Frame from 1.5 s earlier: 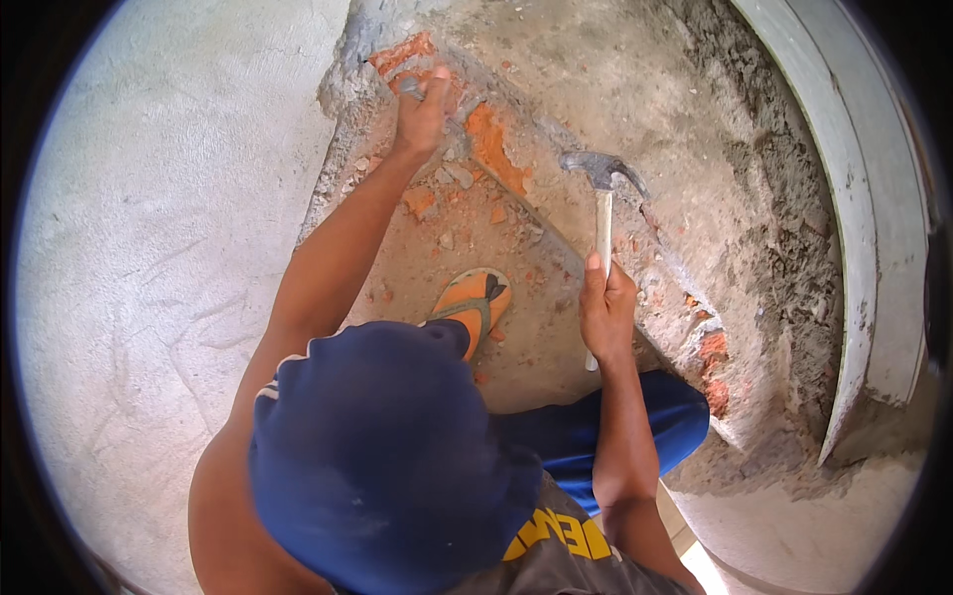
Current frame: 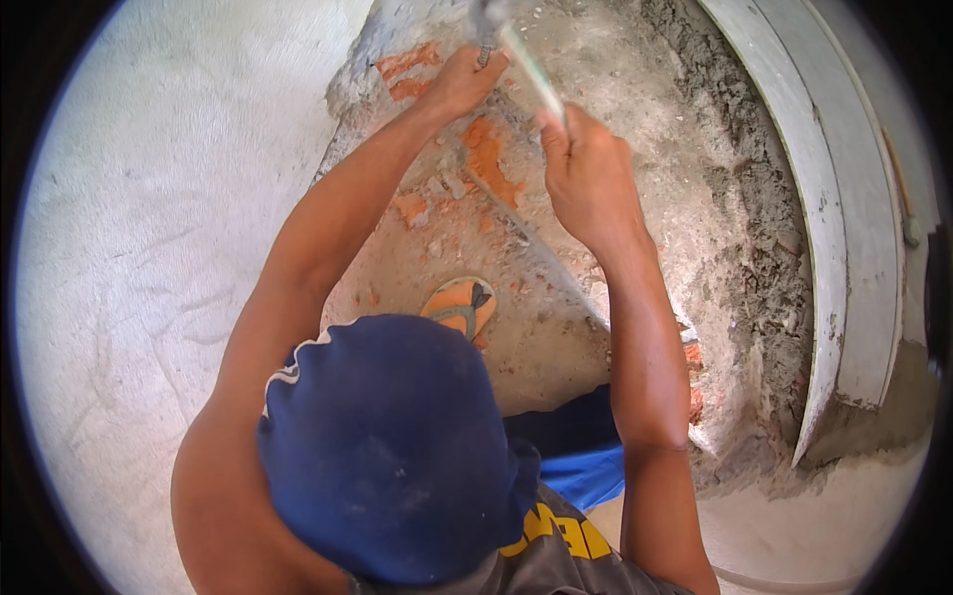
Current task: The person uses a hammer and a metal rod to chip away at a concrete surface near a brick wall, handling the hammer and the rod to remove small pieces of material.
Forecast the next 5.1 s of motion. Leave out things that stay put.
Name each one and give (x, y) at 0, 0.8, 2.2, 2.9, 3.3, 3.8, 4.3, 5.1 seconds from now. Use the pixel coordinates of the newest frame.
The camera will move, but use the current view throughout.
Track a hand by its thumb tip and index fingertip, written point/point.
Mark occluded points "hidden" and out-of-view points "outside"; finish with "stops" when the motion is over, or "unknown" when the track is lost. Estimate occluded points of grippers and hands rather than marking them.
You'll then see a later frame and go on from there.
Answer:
claw hammer with white handle: (533, 74) (766, 38) (830, 59) (637, 82) (861, 102) (887, 116) (867, 83) (617, 38)
left hand: (519, 61)/(498, 90) (504, 55)/(487, 78) (510, 64)/(486, 85) (519, 69)/(498, 91) (523, 69)/(500, 89) (514, 65)/(489, 82) (519, 62)/(492, 76) (508, 66)/(481, 74)
right hand: (557, 116)/(563, 144) (694, 12)/(644, 55) (772, 42)/(715, 59) (622, 91)/(606, 118) (716, 70)/(663, 113) (703, 53)/(666, 93) (716, 11)/(691, 50) (610, 76)/(603, 118)

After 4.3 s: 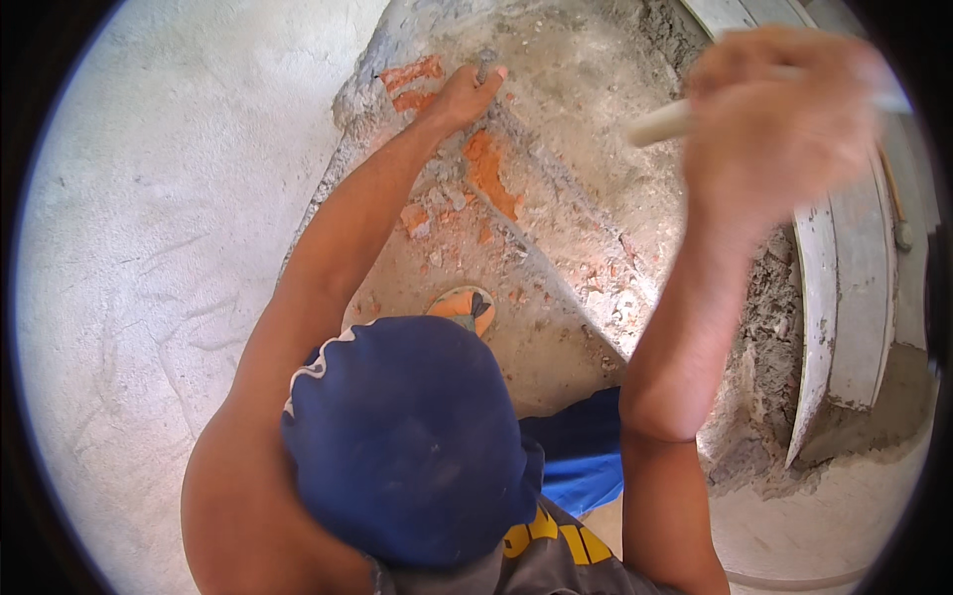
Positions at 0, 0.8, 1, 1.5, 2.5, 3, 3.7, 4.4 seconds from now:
claw hammer with white handle: (849, 95) (605, 52) (816, 114) (800, 125) (801, 42) (632, 107) (651, 167) (819, 104)
metal rod chisel: (482, 73) (479, 76) (482, 73) (483, 72) (482, 74) (409, 120) (445, 92) (457, 87)
left hand: (508, 73)/(481, 87) (497, 77)/(470, 85) (504, 72)/(483, 92) (507, 75)/(484, 95) (503, 77)/(480, 95) (437, 95)/(432, 118) (474, 90)/(457, 116) (484, 91)/(455, 117)
right hand: (702, 31)/(677, 68) (598, 91)/(591, 131) (771, 46)/(732, 56) (756, 27)/(716, 67) (713, 22)/(679, 63) (610, 140)/(599, 177) (631, 222)/(609, 238) (721, 87)/(649, 116)

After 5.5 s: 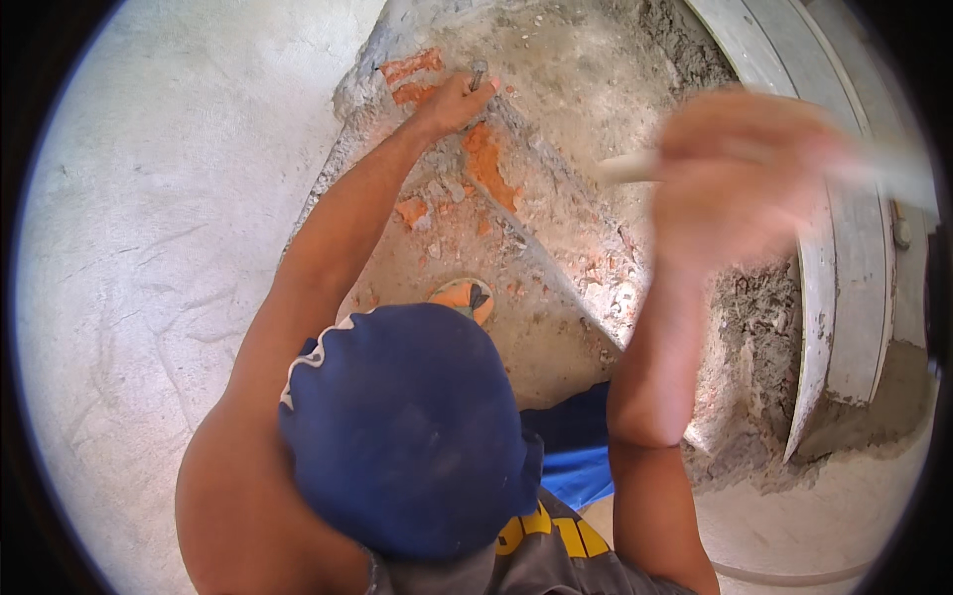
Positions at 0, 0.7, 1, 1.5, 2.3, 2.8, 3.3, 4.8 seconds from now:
claw hammer with white handle: (849, 164) (654, 218) (641, 234) (598, 240) (555, 252) (560, 211) (671, 209) (618, 177)
metal rod chisel: (476, 80) (432, 117) (397, 103) (430, 111) (509, 181) (486, 163) (487, 150) (414, 96)
left hand: (497, 86)/(472, 109) (417, 79)/(420, 103) (415, 77)/(421, 104) (455, 94)/(446, 128) (525, 150)/(498, 172) (505, 136)/(486, 161) (507, 138)/(489, 154) (440, 82)/(430, 112)
right hand: (614, 96)/(604, 122) (634, 251)/(618, 287) (619, 271)/(603, 302) (587, 278)/(569, 306) (539, 277)/(538, 278) (559, 242)/(555, 261) (610, 249)/(599, 273) (604, 222)/(591, 245)

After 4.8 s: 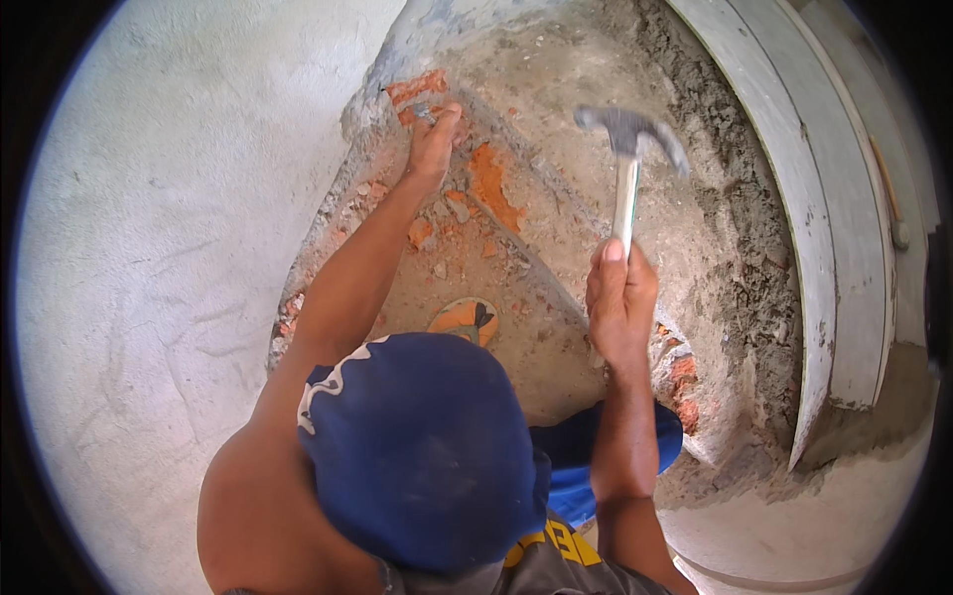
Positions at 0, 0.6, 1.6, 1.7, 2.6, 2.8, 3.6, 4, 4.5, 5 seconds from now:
claw hammer with white handle: (625, 201) (519, 126) (681, 56) (765, 69) (555, 148) (616, 222) (603, 248) (591, 218) (666, 246) (679, 229)
metal rod chisel: (429, 118) (467, 117) (462, 123) (464, 122) (426, 137) (433, 161) (522, 241) (524, 223) (477, 91) (550, 63)
left hand: (454, 105)/(444, 134) (490, 111)/(479, 139) (492, 117)/(474, 144) (486, 116)/(467, 143) (449, 126)/(451, 143) (406, 108)/(411, 138) (490, 162)/(495, 176) (520, 162)/(524, 168) (480, 57)/(476, 89) (567, 49)/(561, 70)
right hand: (612, 244)/(599, 267) (541, 152)/(559, 172) (660, 96)/(626, 122) (744, 64)/(669, 82) (556, 189)/(566, 229) (604, 249)/(594, 285) (540, 285)/(550, 287) (529, 254)/(542, 256) (671, 273)/(669, 288) (689, 248)/(691, 278)

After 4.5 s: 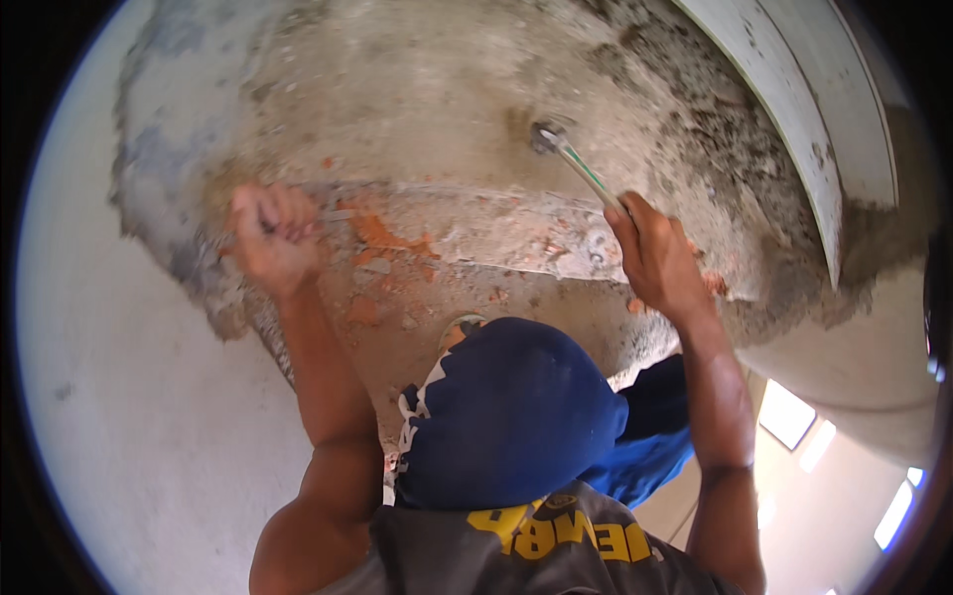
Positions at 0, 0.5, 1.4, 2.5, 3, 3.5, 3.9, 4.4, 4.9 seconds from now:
claw hammer with white handle: (590, 176) (592, 140) (471, 110) (256, 152) (182, 235) (185, 196) (226, 205) (209, 184) (260, 209)
metal rod chisel: (270, 226) (291, 128) (155, 257) (205, 224) (221, 212) (224, 185) (223, 196) (218, 200) (263, 216)
left hand: (234, 196)/(267, 223) (292, 87)/(309, 118) (160, 215)/(185, 264) (226, 208)/(240, 212) (238, 206)/(243, 207) (242, 192)/(245, 197) (235, 194)/(238, 195) (229, 203)/(240, 204) (276, 228)/(277, 238)
right hand: (614, 211)/(621, 219) (619, 163)/(639, 187) (492, 63)/(517, 43) (294, 194)/(324, 189) (238, 266)/(260, 243) (225, 245)/(270, 233) (261, 222)/(296, 210) (243, 210)/(285, 209) (294, 238)/(330, 239)

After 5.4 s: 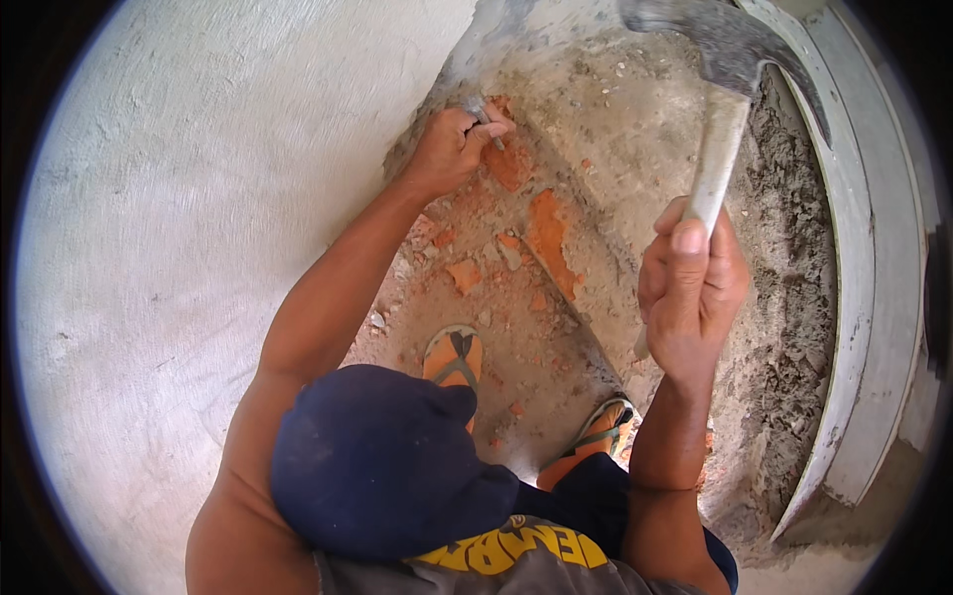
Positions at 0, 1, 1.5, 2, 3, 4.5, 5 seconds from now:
claw hammer with white handle: (715, 164) (621, 97) (681, 60) (794, 51) (681, 118) (653, 143) (674, 126)
metal rod chisel: (485, 123) (513, 109) (515, 100) (509, 96) (491, 105) (523, 114) (522, 114)
left hand: (503, 123)/(507, 128) (514, 125)/(515, 128) (520, 117)/(514, 125) (512, 112)/(508, 121) (507, 114)/(500, 118) (524, 137)/(521, 137) (525, 135)/(519, 132)
right hand: (692, 221)/(661, 229) (627, 152)/(633, 186) (670, 109)/(667, 151) (756, 105)/(730, 161) (656, 161)/(646, 191) (645, 191)/(637, 224) (660, 177)/(647, 215)

